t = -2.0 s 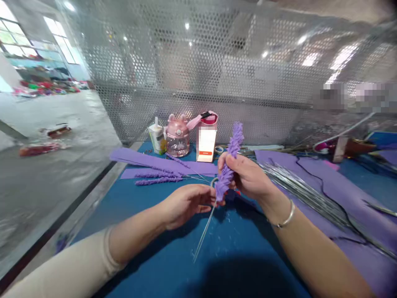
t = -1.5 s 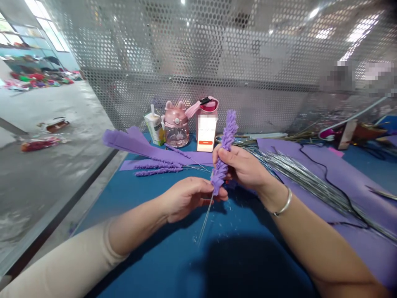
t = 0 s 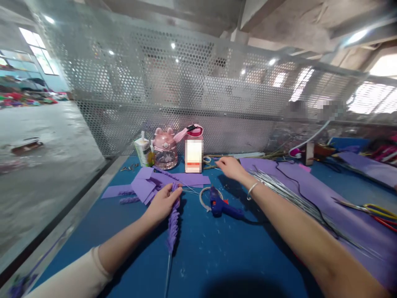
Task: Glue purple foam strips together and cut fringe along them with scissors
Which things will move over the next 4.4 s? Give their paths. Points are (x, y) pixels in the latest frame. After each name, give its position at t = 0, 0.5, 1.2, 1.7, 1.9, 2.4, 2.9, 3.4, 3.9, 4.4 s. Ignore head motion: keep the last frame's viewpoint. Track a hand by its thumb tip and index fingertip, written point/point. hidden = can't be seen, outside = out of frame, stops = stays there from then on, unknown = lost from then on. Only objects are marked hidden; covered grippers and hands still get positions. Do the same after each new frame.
purple foam lavender flower on wire stem: (173, 228) (172, 223) (165, 223) (175, 231) (179, 205) stops
blue hot glue gun: (222, 206) (222, 206) (222, 206) (222, 206) (219, 205) (215, 176) (196, 185) (203, 189) (205, 191) (208, 196)
long translucent glue stick: hidden hidden (210, 150) (234, 189) (234, 195) (233, 213) (236, 182) (229, 187) (232, 188) (231, 193)
left hand: (183, 188)/(184, 188) (184, 193)/(184, 192) (176, 186)/(180, 187) (187, 198)/(189, 187) (202, 214)/(206, 214) (215, 197)/(225, 192) (204, 187)/(212, 191) (208, 194)/(220, 200) (213, 200)/(221, 206) (220, 207)/(224, 214)
right hand: (216, 165)/(216, 161) (221, 159)/(222, 156) (218, 154)/(210, 147) (237, 200)/(238, 201) (232, 218)/(233, 210) (217, 197)/(228, 199) (233, 186)/(229, 186) (234, 187)/(231, 190) (237, 186)/(234, 192) (233, 193)/(229, 197)

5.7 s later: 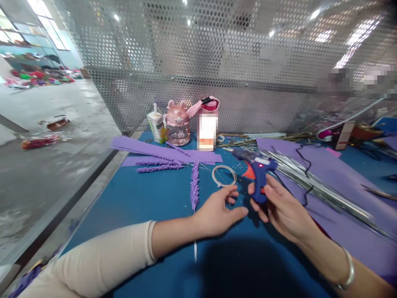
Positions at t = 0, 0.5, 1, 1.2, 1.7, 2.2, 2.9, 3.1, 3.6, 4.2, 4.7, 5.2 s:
purple foam lavender flower on wire stem: (195, 188) (195, 188) (195, 188) (196, 192) (196, 191) (211, 186) (231, 163) (231, 163) (230, 161) (228, 160) (236, 155) (232, 157)
blue hot glue gun: (258, 168) (357, 145) (270, 168) (249, 174) (245, 174) (242, 164) stops
long translucent glue stick: hidden hidden hidden (250, 227) (236, 220) stops
thin white tape ring: (224, 175) (237, 180) (242, 186) stops
left hand: (248, 207)/(247, 191) (230, 187)/(231, 190) (213, 181)/(217, 178) (198, 177)/(203, 171) (203, 178)/(201, 185) (209, 168)/(210, 165) (220, 180)/(226, 194) (224, 186)/(227, 196) (231, 200)/(235, 197) (226, 187)/(228, 195) (229, 199)/(229, 187) (224, 186)/(225, 194)
right hand: (265, 184)/(259, 178) (346, 176)/(359, 158) unknown

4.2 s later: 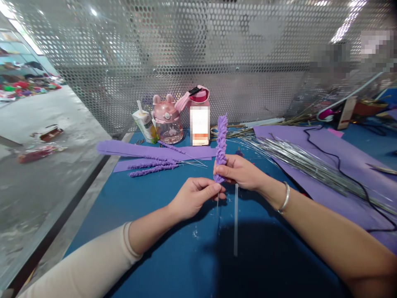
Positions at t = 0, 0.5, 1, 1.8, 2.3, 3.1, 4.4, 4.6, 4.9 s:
purple foam lavender flower on wire stem: (221, 156) (228, 149) (225, 152) (218, 153) (220, 152) (224, 144) (156, 171) stops
left hand: (222, 185)/(225, 192) (227, 198)/(226, 184) (220, 184)/(223, 192) (213, 184)/(217, 195) (221, 184)/(226, 190) (217, 209)/(213, 173) (186, 166)/(188, 161) (188, 169)/(187, 166) (188, 168)/(189, 159)
right hand: (215, 168)/(219, 174) (218, 158)/(224, 165) (220, 167)/(213, 169) (210, 169)/(213, 172) (213, 167)/(215, 169) (220, 153)/(219, 162) (194, 157)/(192, 151) unknown

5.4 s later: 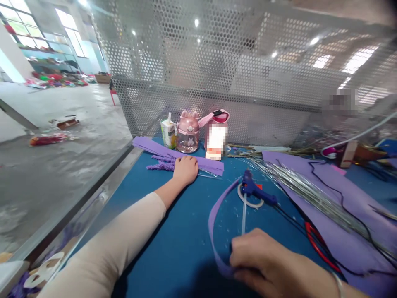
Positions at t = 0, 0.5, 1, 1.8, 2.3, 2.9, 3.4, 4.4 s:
blue hot glue gun: (253, 187) (253, 187) (253, 187) (255, 177) stops
long translucent glue stick: (244, 217) (244, 217) (244, 217) (259, 213) stops
long purple foam strip: (212, 222) (217, 254) (219, 242) (220, 258) (221, 253) (203, 236) (199, 233) (187, 237)
left hand: (198, 163)/(197, 163) (203, 165)/(200, 163) (235, 267)/(220, 257) (233, 260)/(221, 255) (199, 238)/(192, 233) (240, 287)/(240, 257) (228, 254)/(226, 255) (225, 245)/(226, 251)
right hand: (239, 269)/(239, 272) outside/(236, 295) (250, 218)/(247, 221) (260, 195)/(255, 183) (248, 256)/(246, 250) (245, 238)/(243, 235) (246, 263)/(248, 253) (254, 257)/(247, 256)

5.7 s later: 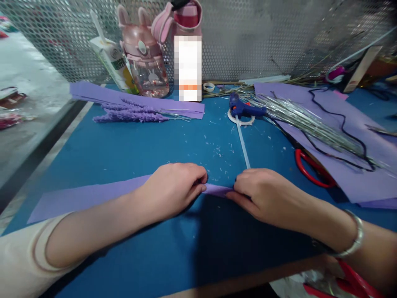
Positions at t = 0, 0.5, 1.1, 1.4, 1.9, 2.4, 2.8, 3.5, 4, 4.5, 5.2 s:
long purple foam strip: (138, 187) (164, 182) (162, 181) (161, 183) (174, 167) (178, 163) (201, 171) (202, 178) (203, 172) (219, 181) (219, 171)
left hand: (203, 185)/(203, 187) (163, 181)/(161, 186) (159, 177)/(160, 173) (158, 180)/(161, 176) (163, 165)/(172, 169) (175, 162)/(169, 173) (183, 174)/(182, 175) (196, 192)/(194, 189) (180, 171)/(180, 172) (185, 176)/(192, 154) (186, 172)/(182, 171)
right hand: (231, 197)/(243, 202) (230, 193)/(240, 200) (231, 194)/(227, 190) (234, 196)/(233, 200) (244, 169)/(241, 162) (246, 159)/(247, 144) (250, 160)/(245, 144) (244, 184)/(242, 188) (245, 177)/(242, 171) (232, 181)/(221, 183) (233, 176)/(222, 169)

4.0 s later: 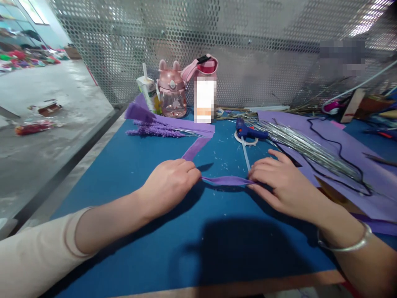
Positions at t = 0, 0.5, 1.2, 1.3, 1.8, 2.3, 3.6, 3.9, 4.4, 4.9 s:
long purple foam strip: (214, 180) (228, 190) (228, 181) (227, 180) (228, 169) (229, 168) (226, 180) (226, 180) (222, 185) (223, 188)
left hand: (196, 178)/(195, 179) (199, 183)/(206, 165) (201, 179)/(196, 179) (194, 172)/(194, 174) (187, 154)/(186, 150) (185, 147)/(188, 148) (195, 161)/(182, 163) (184, 159)/(189, 156) (191, 159)/(191, 163) (203, 178)/(203, 180)
right hand: (250, 188)/(247, 183) (238, 191)/(229, 192) (239, 187)/(230, 180) (241, 185)/(231, 179) (244, 177)/(238, 177) (245, 175)/(240, 175) (236, 185)/(234, 189) (236, 185)/(236, 190) (235, 189)/(233, 192) (234, 191)/(233, 196)

